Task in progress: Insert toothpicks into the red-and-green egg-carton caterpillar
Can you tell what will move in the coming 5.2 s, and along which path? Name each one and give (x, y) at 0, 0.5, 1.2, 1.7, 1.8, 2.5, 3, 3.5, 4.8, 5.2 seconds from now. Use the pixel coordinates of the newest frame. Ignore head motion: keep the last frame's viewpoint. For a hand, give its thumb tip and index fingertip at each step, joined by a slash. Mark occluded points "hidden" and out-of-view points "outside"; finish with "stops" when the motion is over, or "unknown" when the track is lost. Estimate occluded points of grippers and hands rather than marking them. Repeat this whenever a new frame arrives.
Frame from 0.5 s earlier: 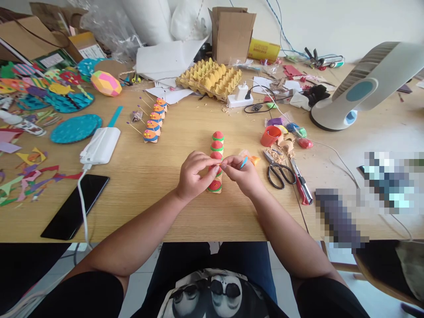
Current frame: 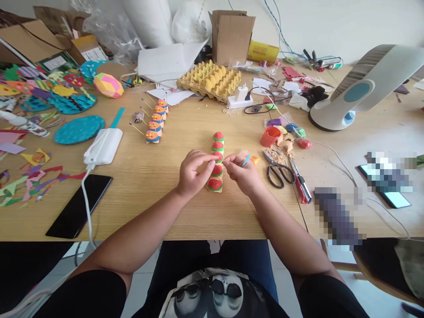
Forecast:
thin blue sculpting tool: (246, 161) (244, 185) (241, 188) (240, 187) (240, 187) (245, 184) (244, 184) (244, 185) (238, 188) (238, 190)
left hand: (214, 160)/(218, 160) (212, 153)/(217, 152) (215, 187)/(218, 184) (216, 187)/(218, 186) (216, 186)/(218, 186) (212, 184)/(214, 185) (211, 186)/(212, 187) (210, 185)/(212, 185) (212, 181)/(212, 180) (209, 178)/(208, 177)
right hand: (222, 161)/(225, 164) (220, 186)/(224, 188) (218, 187)/(221, 188) (218, 187)/(219, 188) (218, 187)/(219, 188) (222, 182)/(223, 185) (222, 182)/(223, 185) (222, 182)/(223, 186) (219, 184)/(215, 183) (221, 186)/(214, 183)

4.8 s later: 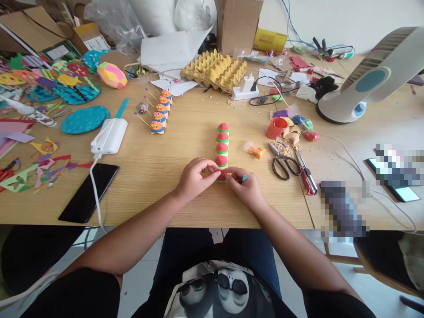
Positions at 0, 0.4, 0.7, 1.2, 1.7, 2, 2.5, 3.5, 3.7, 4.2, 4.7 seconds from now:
thin blue sculpting tool: (244, 178) (245, 180) (246, 180) (245, 179) (245, 178) (244, 178) (236, 193) (235, 194) (228, 198) (230, 186) (244, 171)
left hand: (218, 171)/(218, 170) (216, 168)/(214, 167) (218, 175)/(217, 173) (215, 175)/(216, 173) (217, 176)/(217, 172) (219, 176)/(217, 172) (227, 188)/(227, 181) (229, 192)/(230, 183) (229, 199)/(231, 199) (224, 189)/(229, 191) (224, 183)/(225, 162)
right hand: (225, 175)/(221, 173) (227, 176)/(220, 174) (228, 176)/(222, 174) (228, 177)/(226, 177) (228, 176)/(225, 176) (227, 176)/(225, 176) (226, 185)/(228, 191) (220, 188)/(227, 196) (219, 195)/(225, 198) (233, 176)/(233, 186) (238, 168)/(241, 182)

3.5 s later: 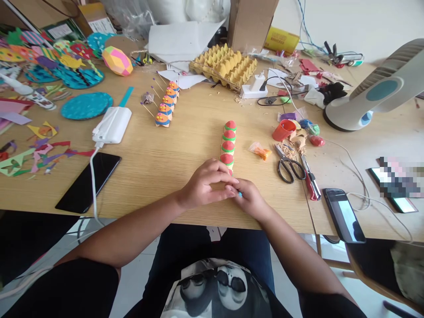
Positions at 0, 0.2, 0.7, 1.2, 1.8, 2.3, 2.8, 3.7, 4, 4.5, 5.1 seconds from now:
thin blue sculpting tool: (240, 194) (233, 198) (237, 186) (251, 172) (242, 181) (247, 178) (245, 180) (244, 181) (245, 181) (244, 182) (252, 173)
left hand: (235, 192)/(237, 183) (236, 200)/(238, 199) (231, 189)/(236, 191) (230, 182)/(232, 162) (225, 181)/(231, 167) stops
right hand: (226, 187)/(231, 196) (223, 194)/(229, 197) (241, 176)/(239, 186) (245, 168)/(246, 182) (234, 176)/(237, 185) (239, 173)/(242, 184) (236, 175)/(239, 185) (236, 176)/(240, 186) (237, 175)/(241, 186) (235, 177)/(240, 187) (245, 167)/(249, 179)

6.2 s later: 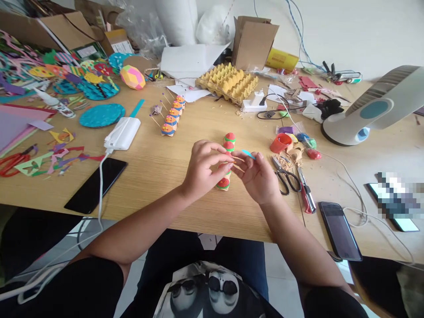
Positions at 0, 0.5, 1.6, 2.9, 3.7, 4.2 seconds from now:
thin blue sculpting tool: (250, 155) (258, 169) (253, 174) stops
left hand: (231, 162)/(233, 161) (229, 168)/(231, 167) (231, 171)/(233, 169) stops
right hand: (258, 152)/(247, 165) (242, 165)/(236, 166) (233, 170)/(232, 174) stops

